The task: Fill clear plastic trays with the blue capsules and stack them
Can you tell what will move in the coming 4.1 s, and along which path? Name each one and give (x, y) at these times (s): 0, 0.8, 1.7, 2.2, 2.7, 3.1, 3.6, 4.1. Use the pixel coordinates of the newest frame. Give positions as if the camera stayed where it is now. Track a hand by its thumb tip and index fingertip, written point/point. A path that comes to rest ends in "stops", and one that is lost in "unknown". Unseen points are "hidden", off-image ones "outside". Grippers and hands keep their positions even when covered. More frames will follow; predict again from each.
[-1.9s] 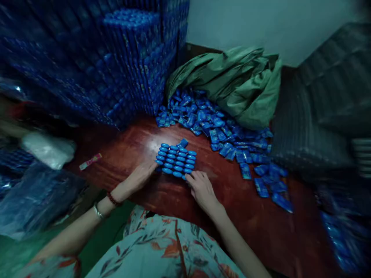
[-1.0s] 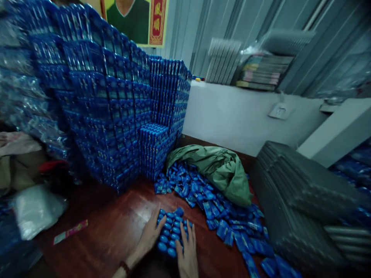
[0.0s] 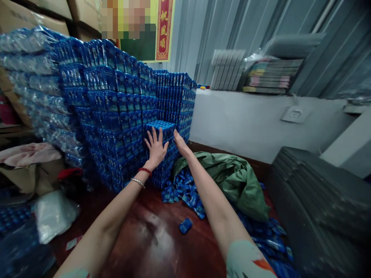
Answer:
thick stack of clear plastic trays: outside outside outside outside (258, 265) (162, 254) (143, 262) (144, 258)
pile of blue capsules: (194, 195) (209, 204) (215, 223) stops
left hand: (168, 140)/(160, 127) (187, 187)/(181, 180) (183, 233)/(183, 220) (189, 252)/(190, 238) (201, 276)/(204, 255) (150, 258)/(160, 255) (125, 260)/(142, 264) (125, 268)/(136, 263)
right hand: (175, 126)/(173, 126) (201, 193)/(205, 187) (272, 247)/(273, 233) outside outside outside (154, 261)/(152, 267) (158, 242)/(156, 251)

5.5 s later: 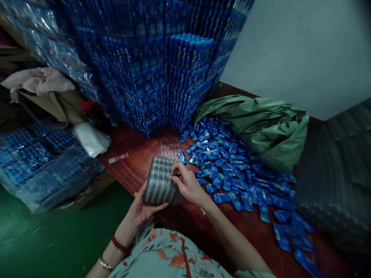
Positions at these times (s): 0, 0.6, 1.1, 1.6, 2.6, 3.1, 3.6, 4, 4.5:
thick stack of clear plastic trays: (163, 181) (164, 183) (164, 185) (164, 183) (266, 207) outside outside outside outside
thin stack of clear plastic trays: hidden hidden hidden hidden hidden (203, 172) (203, 172) (195, 167) (184, 180)
left hand: (149, 183)/(156, 182) (150, 183)/(157, 183) (150, 186)/(153, 182) (158, 189)/(151, 175) unknown
right hand: (172, 177)/(169, 175) (172, 187)/(171, 190) (169, 195)/(170, 201) (169, 191)/(168, 197) (217, 205)/(219, 181) outside unknown

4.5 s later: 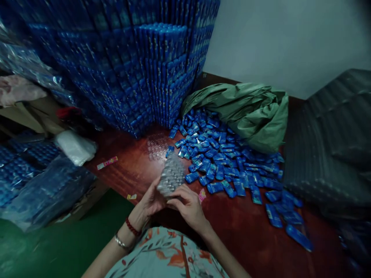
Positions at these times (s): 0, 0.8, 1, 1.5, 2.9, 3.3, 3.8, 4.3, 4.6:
thin stack of clear plastic trays: (172, 176) (148, 175) (148, 176) (148, 176) (132, 182) (131, 179) (124, 184) (115, 182) (115, 179)
clear plastic tray: hidden (160, 154) (180, 126) (180, 131) stops
clear plastic tray: hidden hidden hidden hidden (163, 164) (171, 171) stops
left hand: (163, 178)/(172, 182) (138, 177)/(146, 171) (139, 179)/(145, 169) (148, 180)/(153, 179) (125, 183)/(139, 179) (124, 178)/(138, 175) (121, 184)/(132, 180) (109, 185)/(123, 177) (115, 180)/(125, 175)
right hand: (168, 200)/(168, 201) (174, 163)/(169, 164) (176, 144)/(174, 140) (153, 196)/(156, 199) (171, 164)/(167, 167) (157, 183)/(155, 174) (143, 186)/(134, 187) (140, 162)/(139, 162) (129, 188)/(127, 184)

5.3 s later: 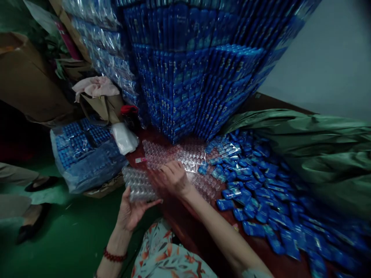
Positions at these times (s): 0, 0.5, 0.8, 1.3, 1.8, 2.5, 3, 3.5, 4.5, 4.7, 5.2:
thin stack of clear plastic trays: (139, 185) (139, 181) (148, 179) (156, 185) (169, 187) (171, 185) (147, 144) (159, 146) stops
clear plastic tray: (157, 155) (154, 165) stops
clear plastic tray: hidden hidden hidden hidden hidden hidden (258, 179) (243, 252) (223, 234) stops
pile of blue capsules: (272, 189) (272, 189) (272, 189) (272, 189) (272, 189) (272, 189) (272, 189) (272, 189) (267, 194) (263, 191) (265, 200)
left hand: (133, 184)/(141, 177) (137, 183)/(143, 180) (141, 181)/(152, 179) (149, 194)/(157, 191) (165, 192)/(172, 194) (169, 191)/(179, 194) (139, 144)/(149, 140) (174, 156)/(167, 144) (273, 162)/(274, 153) (276, 162)/(272, 154) (249, 178)/(257, 175)
right hand: (162, 171)/(160, 171) (156, 189)/(154, 185) (154, 193)/(154, 199) (160, 204)/(160, 209) (174, 208)/(172, 214) (180, 207)/(177, 212) (281, 205)/(273, 203) outside/(244, 276) (290, 162)/(284, 160) (287, 160)/(283, 157) (272, 190)/(271, 180)

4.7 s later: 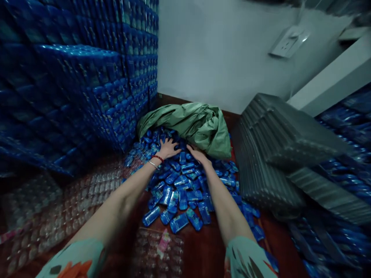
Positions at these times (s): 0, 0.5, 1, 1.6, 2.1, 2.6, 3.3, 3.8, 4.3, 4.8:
clear plastic tray: (158, 253) (158, 253) (158, 253) (158, 253) outside outside stops
pile of blue capsules: (183, 179) (181, 189) (180, 188) (179, 186) (173, 189) stops
blue capsule: hidden hidden hidden hidden hidden (145, 218) (121, 247) (129, 248) (138, 255) (137, 265)
blue capsule: hidden hidden hidden hidden hidden (169, 224) (165, 223) (162, 246) (149, 258) (146, 265)
left hand: (181, 151)/(179, 145) (165, 177)/(171, 170) outside/(153, 252) (138, 227)/(143, 211) outside/(125, 265) (146, 231)/(153, 213) (127, 246)/(130, 229) (129, 248)/(137, 235) (127, 263)/(141, 252) (133, 261)/(145, 243)
right hand: (187, 146)/(187, 144) (182, 178)/(181, 169) (159, 268)/(162, 238) (174, 217)/(169, 205) (156, 245)/(155, 229) (177, 235)/(178, 225) (169, 225)/(170, 214) (168, 248)/(171, 229) (161, 264)/(154, 248) (156, 260)/(152, 246)

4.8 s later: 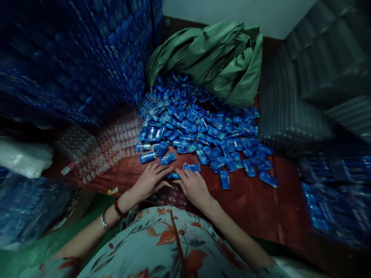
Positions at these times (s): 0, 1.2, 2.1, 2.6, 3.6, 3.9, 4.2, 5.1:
blue capsule: (170, 175) (163, 172) stops
blue capsule: (168, 159) (162, 181) (163, 177) stops
blue capsule: (192, 168) (176, 183) (173, 178) stops
blue capsule: (148, 157) (148, 157) (148, 157) (150, 160) (140, 170) (151, 180) (155, 187) (161, 183)
blue capsule: (224, 180) (224, 180) (224, 180) (215, 181) (171, 185) stops
left hand: (165, 176)/(172, 167) (154, 187)/(163, 179) (148, 172)/(149, 163) (151, 163)/(144, 152) (137, 175)/(135, 170) (139, 192)/(146, 184) (146, 193)/(153, 183) (155, 175)/(161, 168)
right hand: (182, 176)/(177, 170) (184, 187)/(176, 180) (202, 185)/(201, 176) (214, 181)/(217, 181) (182, 191)/(173, 182) (180, 190)/(172, 183) (176, 189)/(168, 183) (183, 168)/(175, 163)

